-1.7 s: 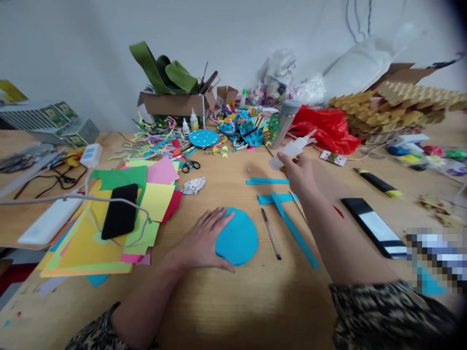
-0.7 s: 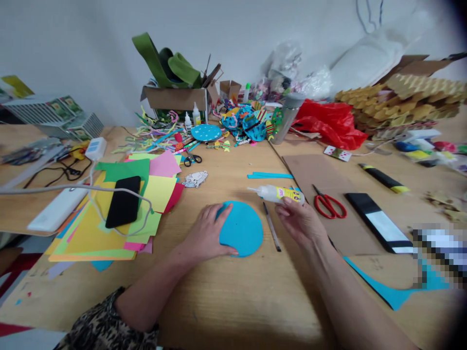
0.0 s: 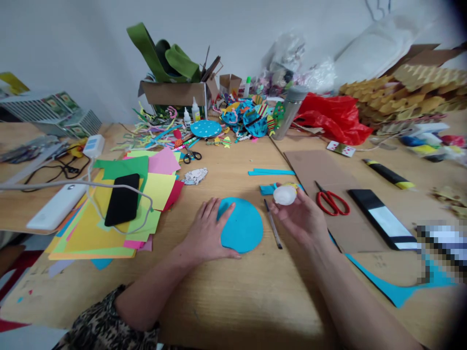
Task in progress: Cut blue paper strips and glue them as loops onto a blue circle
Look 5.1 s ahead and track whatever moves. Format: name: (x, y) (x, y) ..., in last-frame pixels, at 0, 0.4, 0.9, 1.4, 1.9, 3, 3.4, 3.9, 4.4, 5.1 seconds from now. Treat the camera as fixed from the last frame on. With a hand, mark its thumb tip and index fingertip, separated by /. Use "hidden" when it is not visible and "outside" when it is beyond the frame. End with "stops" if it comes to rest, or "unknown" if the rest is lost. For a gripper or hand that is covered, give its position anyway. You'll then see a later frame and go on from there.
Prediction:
white glue bottle with yellow label: (285, 195) (283, 198) (287, 199) (278, 198) (267, 188) (260, 194) (256, 195) (253, 195) (262, 192) (263, 179)
right hand: (296, 188)/(290, 187) (297, 189)/(289, 187) (300, 190)/(292, 188) (290, 192)/(280, 189) (270, 179)/(266, 182) (248, 194)/(257, 192) (242, 196)/(252, 192) (240, 197)/(250, 194) (263, 183)/(264, 183) (280, 154)/(264, 166)

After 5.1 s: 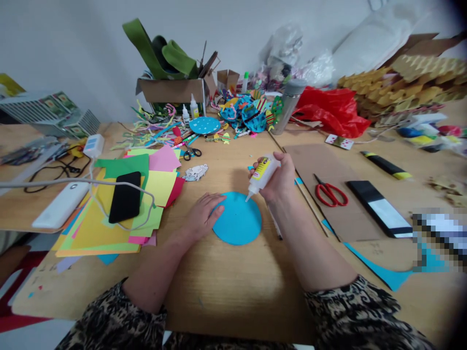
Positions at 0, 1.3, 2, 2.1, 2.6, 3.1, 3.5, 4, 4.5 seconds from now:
white glue bottle with yellow label: (263, 173) (254, 183) (253, 183) (253, 183) (252, 184) (249, 185) stops
right hand: (279, 148)/(263, 160) (272, 158)/(255, 176) (272, 157)/(253, 176) (272, 157)/(253, 176) (269, 158)/(251, 177) (267, 157)/(247, 179) (266, 157)/(246, 180) (263, 158)/(246, 180) (263, 158)/(247, 180)

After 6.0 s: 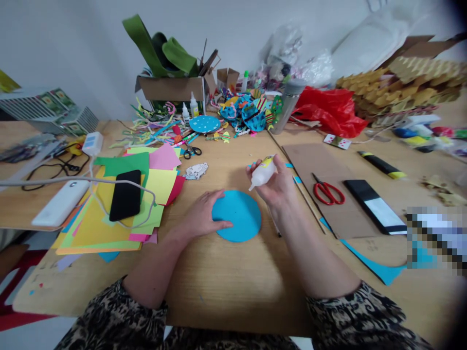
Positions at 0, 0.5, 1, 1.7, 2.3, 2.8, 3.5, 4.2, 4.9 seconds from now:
white glue bottle with yellow label: (263, 172) (276, 181) (311, 176) (260, 201) (255, 201) (254, 201) (253, 201) (252, 201) (271, 193)
left hand: (231, 226)/(226, 192) (229, 242)/(228, 193) stops
right hand: (274, 155)/(268, 160) (293, 174)/(281, 178) (333, 171)/(313, 172) (252, 200)/(261, 192) (245, 203)/(256, 192) (243, 204)/(254, 192) (241, 203)/(252, 194) (241, 201)/(252, 193) (279, 180)/(273, 187)

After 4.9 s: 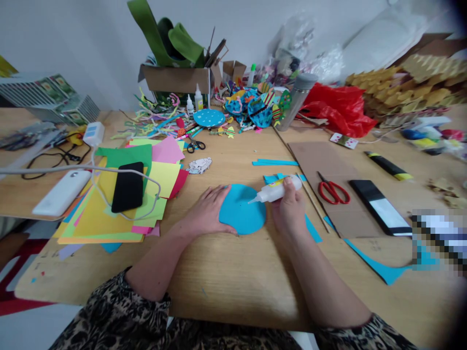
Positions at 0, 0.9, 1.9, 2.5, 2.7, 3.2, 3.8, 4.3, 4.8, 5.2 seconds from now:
white glue bottle with yellow label: (277, 190) (265, 194) (280, 192) (277, 194) (277, 194) (278, 193) (279, 193) (278, 193) (301, 199) (297, 199)
right hand: (287, 177)/(280, 184) (259, 189)/(267, 186) (277, 183)/(282, 186) (269, 188)/(277, 187) (269, 188)/(276, 187) (272, 186)/(278, 185) (274, 184)/(279, 186) (275, 183)/(280, 186) (305, 186)/(304, 194) (296, 190)/(302, 196)

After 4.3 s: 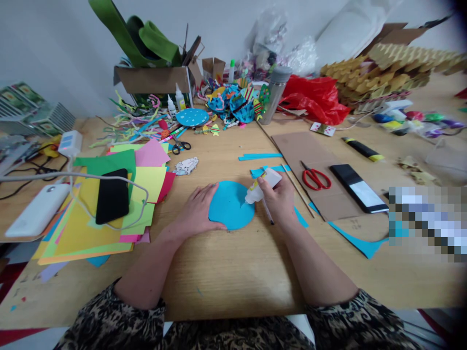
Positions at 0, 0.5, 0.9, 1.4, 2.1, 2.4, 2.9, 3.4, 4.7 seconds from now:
white glue bottle with yellow label: (263, 186) (284, 189) (281, 189) (279, 190) (279, 189) (278, 188) (277, 179) (261, 180) (261, 181)
right hand: (258, 177)/(264, 179) (286, 176)/(287, 184) (278, 181)/(285, 186) (275, 181)/(283, 184) (275, 181)/(283, 185) (274, 180)/(282, 183) (281, 167)/(278, 176) (255, 174)/(266, 175) (254, 175)/(265, 176)

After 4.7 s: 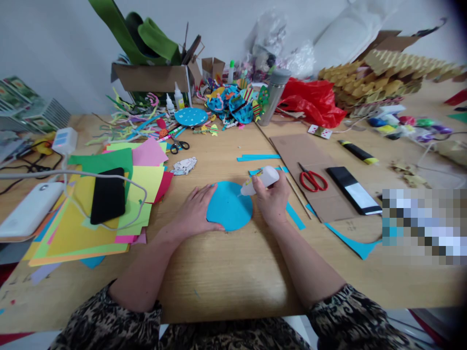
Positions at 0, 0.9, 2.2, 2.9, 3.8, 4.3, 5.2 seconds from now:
white glue bottle with yellow label: (260, 182) (275, 180) (273, 180) (284, 179) (244, 175) (237, 179) (234, 180)
left hand: (223, 230)/(219, 187) (222, 229)/(218, 186) (221, 229)/(217, 186) (221, 229)/(217, 185) (211, 214)/(212, 181) stops
right hand: (253, 176)/(263, 177) (273, 171)/(279, 175) (267, 173)/(277, 176) (295, 163)/(289, 172) (243, 167)/(247, 173) (231, 173)/(241, 174) (227, 177)/(238, 174)

